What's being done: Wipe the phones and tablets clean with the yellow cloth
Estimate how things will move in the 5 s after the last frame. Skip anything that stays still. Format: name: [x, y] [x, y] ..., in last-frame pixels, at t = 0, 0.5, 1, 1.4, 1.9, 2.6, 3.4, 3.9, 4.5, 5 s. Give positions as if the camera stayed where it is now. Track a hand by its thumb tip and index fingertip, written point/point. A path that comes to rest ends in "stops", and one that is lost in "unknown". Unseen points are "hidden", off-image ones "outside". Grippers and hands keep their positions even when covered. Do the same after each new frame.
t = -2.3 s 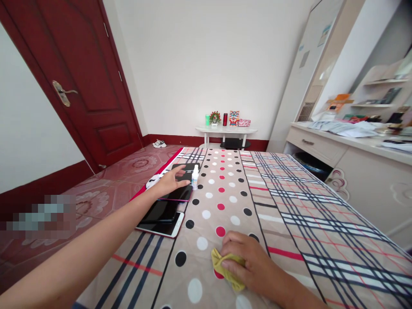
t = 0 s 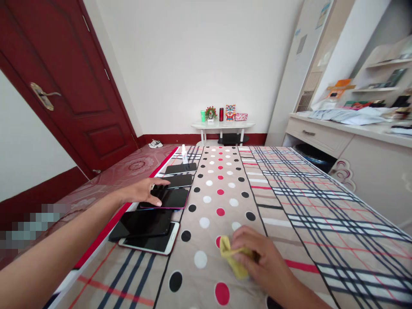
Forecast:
yellow cloth: [233, 256] [253, 221] [262, 213] [265, 211] [248, 230] [240, 194] [245, 218] [246, 232] [239, 192] [246, 199]
black phone with purple edges: [165, 198] [165, 201] [200, 217] [251, 224] [247, 221] [250, 225] [246, 218] [247, 218] [248, 224] [249, 223]
left hand: [160, 202]/[171, 184] [158, 208]/[162, 193] [211, 215]/[203, 214] [245, 246]/[235, 223] [250, 258]/[238, 219] [247, 251]/[228, 199] [243, 246]/[229, 199] stops
right hand: [237, 250]/[235, 253] [256, 231]/[252, 214] [267, 216]/[263, 209] [269, 214]/[263, 207] [255, 234]/[248, 232] [245, 195]/[240, 194] [251, 223]/[247, 218] [255, 236]/[251, 232] [248, 194]/[242, 193] [254, 202]/[247, 200]

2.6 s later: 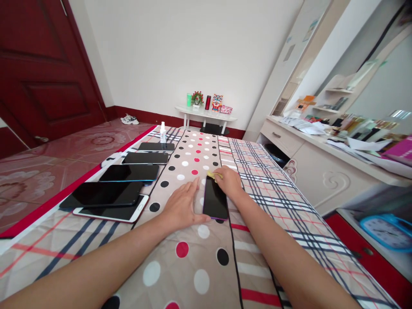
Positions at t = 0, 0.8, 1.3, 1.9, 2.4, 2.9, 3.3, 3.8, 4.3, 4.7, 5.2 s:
yellow cloth: [212, 175] [214, 195] [212, 206] [212, 174] [217, 180] [220, 203] [219, 211] [212, 200] [210, 176] [211, 200] [213, 191]
black phone with purple edges: [216, 198] [213, 193] [214, 192] [215, 197] [216, 196] [214, 193] [214, 192] [215, 189] [216, 199] [216, 194] [215, 194]
right hand: [216, 176]/[213, 175] [217, 198]/[215, 194] [219, 207]/[216, 204] [219, 175]/[215, 175] [223, 181]/[217, 180] [224, 203]/[219, 204] [223, 206]/[220, 206] [214, 199]/[209, 199] [211, 178]/[207, 177] [217, 203]/[211, 203] [217, 197]/[211, 197]

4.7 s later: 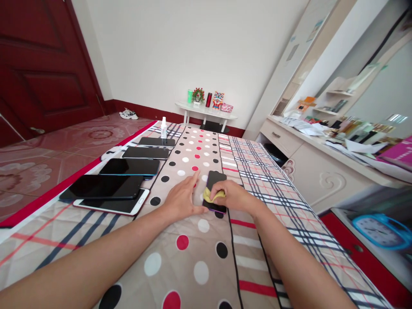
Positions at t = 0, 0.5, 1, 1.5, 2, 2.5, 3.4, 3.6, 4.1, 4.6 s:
yellow cloth: [211, 196] [213, 187] [227, 173] [228, 174] [229, 174] [227, 170] [201, 179] [220, 163] [231, 167] [231, 159]
black phone with purple edges: [216, 191] [216, 191] [216, 190] [217, 191] [217, 191] [214, 183] [213, 176] [209, 182] [213, 181] [213, 177]
left hand: [206, 210]/[201, 170] [205, 209]/[201, 170] [213, 214]/[213, 188] [214, 212]/[214, 191] [213, 212]/[218, 187] [205, 202]/[216, 183] [202, 196]/[203, 201] [204, 195]/[209, 196] [209, 195]/[213, 196] [206, 187]/[203, 196]
right hand: [217, 199]/[211, 199] [217, 193]/[211, 193] [230, 174]/[228, 173] [229, 175]/[227, 172] [227, 174]/[226, 171] [225, 173]/[224, 169] [211, 192]/[200, 186] [224, 177]/[215, 169] [232, 166]/[229, 162] [233, 164]/[224, 155]

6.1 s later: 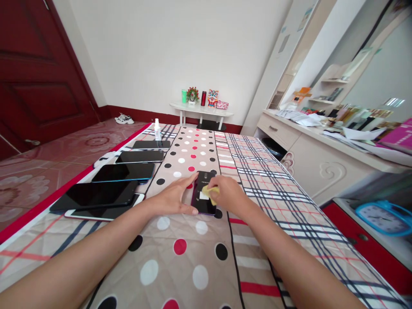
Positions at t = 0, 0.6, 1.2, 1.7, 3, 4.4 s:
yellow cloth: [210, 191] [202, 186] [199, 171] [205, 185] [196, 184] [206, 205]
right hand: [211, 193]/[206, 192] [207, 195]/[201, 195] [206, 177]/[199, 177] [210, 191]/[205, 191] [204, 189]/[198, 189] [211, 211]/[211, 214]

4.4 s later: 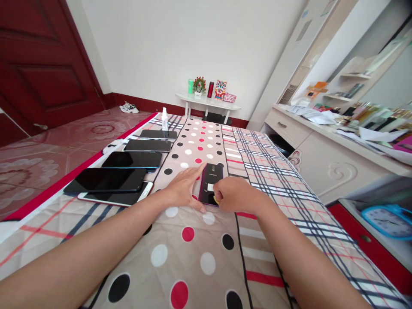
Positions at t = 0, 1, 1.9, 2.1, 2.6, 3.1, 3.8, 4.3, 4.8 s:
yellow cloth: [217, 197] [241, 181] stops
black phone with purple edges: [210, 185] [211, 176] [277, 164] [276, 163] [272, 157] stops
black phone with blue edges: [133, 160] [133, 160] [133, 160] [133, 160] [133, 160] [133, 160] [140, 159] stops
left hand: [205, 214]/[207, 162] [207, 192]/[207, 166] [211, 189]/[216, 181] [211, 189]/[216, 183] [211, 190]/[217, 187] [210, 191]/[217, 188] [126, 173]/[138, 156] [127, 164]/[135, 151] [137, 157]/[138, 154]
right hand: [219, 203]/[219, 206] [205, 201]/[215, 184] [285, 165]/[294, 172] [270, 169]/[289, 169] [270, 163]/[282, 164] [250, 165]/[266, 163] [248, 165]/[256, 164] stops

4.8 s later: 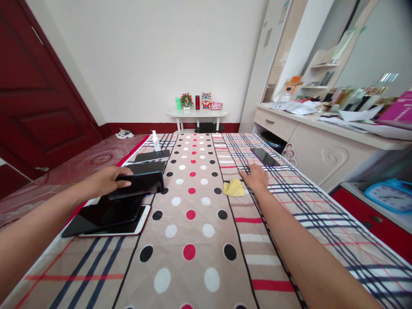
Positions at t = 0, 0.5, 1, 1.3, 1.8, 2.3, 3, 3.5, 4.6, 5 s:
yellow cloth: [233, 188] [233, 188] [233, 189] [228, 183] [207, 182] [206, 178] [210, 169] [212, 183] [214, 169] [199, 182]
black phone with blue edges: [136, 185] [203, 186] [213, 194] [212, 191] [207, 189] [208, 189] [208, 187] [208, 187] [209, 187] [206, 190]
left hand: [132, 184]/[132, 180] [203, 184]/[200, 187] [211, 226]/[205, 192] [212, 214]/[204, 189] [202, 205]/[200, 189] [202, 203]/[200, 190] [201, 203]/[190, 171] stops
right hand: [242, 170]/[247, 166] [243, 171]/[245, 167] [231, 179]/[235, 178] [231, 184]/[231, 177] [214, 184]/[209, 184] [212, 179]/[208, 181] [216, 171]/[213, 171] [217, 187]/[216, 186] [218, 170]/[217, 171] [203, 184]/[201, 188]

